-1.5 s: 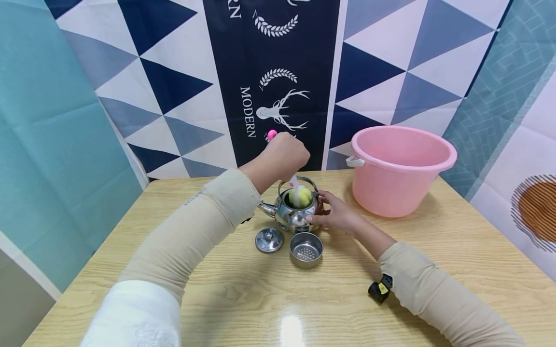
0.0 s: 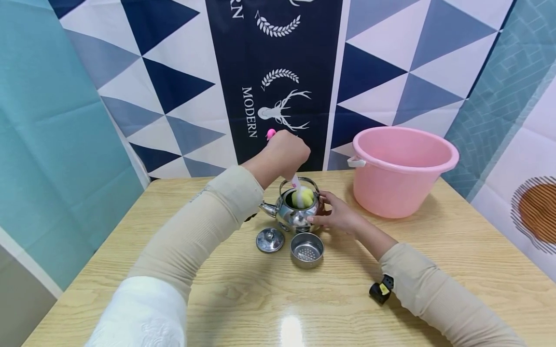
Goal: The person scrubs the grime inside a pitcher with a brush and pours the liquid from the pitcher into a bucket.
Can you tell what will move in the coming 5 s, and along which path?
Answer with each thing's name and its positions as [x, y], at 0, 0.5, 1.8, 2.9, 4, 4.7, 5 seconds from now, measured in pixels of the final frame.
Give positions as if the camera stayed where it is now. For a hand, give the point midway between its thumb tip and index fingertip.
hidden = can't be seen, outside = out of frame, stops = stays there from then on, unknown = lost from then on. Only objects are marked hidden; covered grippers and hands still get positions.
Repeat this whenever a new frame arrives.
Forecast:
pink-handled yellow sponge brush: [295, 180] [292, 186] [294, 182] [285, 183] [283, 186] [282, 184] [286, 183]
left hand: [298, 169] [296, 177] [297, 174] [287, 171] [286, 179] [284, 172] [288, 174]

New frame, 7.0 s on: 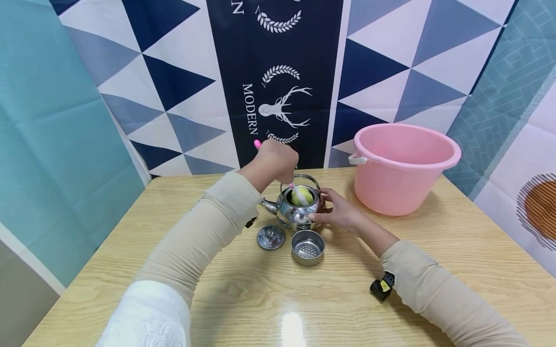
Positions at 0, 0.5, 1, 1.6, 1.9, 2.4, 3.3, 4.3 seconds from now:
left hand: [293, 176] [288, 182] [287, 178] [292, 179] [296, 183] [291, 188] [287, 181] [288, 188]

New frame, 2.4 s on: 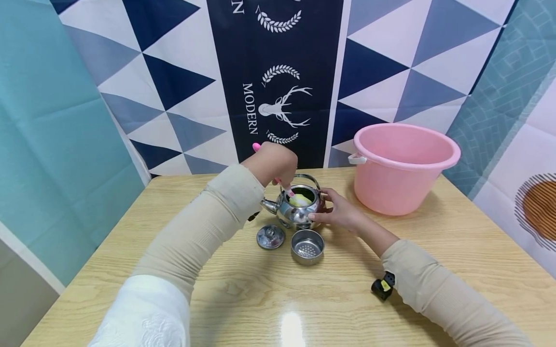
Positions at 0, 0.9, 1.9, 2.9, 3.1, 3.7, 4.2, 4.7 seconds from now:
left hand: [291, 187] [287, 181] [288, 188] [285, 175] [290, 176] [298, 179] [289, 177] [292, 176]

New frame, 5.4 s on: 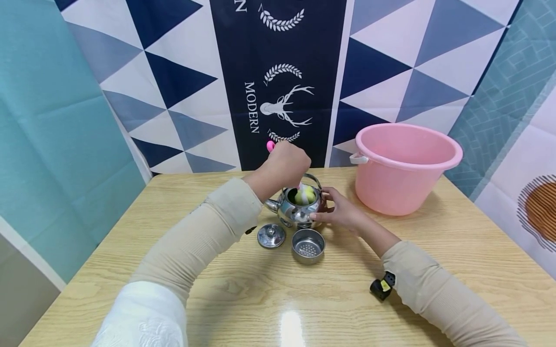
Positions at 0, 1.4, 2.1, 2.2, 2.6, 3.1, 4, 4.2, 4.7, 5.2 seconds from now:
left hand: [301, 177] [294, 178] [301, 181] [300, 183] [296, 185] [289, 179] [301, 181] [297, 183] [291, 179] [297, 176]

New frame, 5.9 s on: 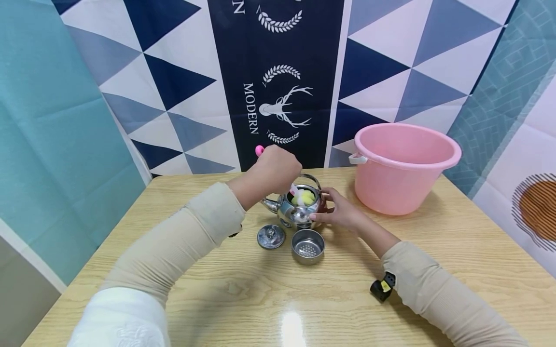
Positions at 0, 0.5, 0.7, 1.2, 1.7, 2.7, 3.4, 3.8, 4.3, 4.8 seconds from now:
pink-handled yellow sponge brush: [291, 188] [285, 182] [284, 180] [286, 178] [282, 178] [269, 178] [264, 188] [259, 195] stops
left hand: [292, 181] [286, 177] [286, 176] [288, 175] [284, 175] [269, 182] [262, 194] [259, 203] stops

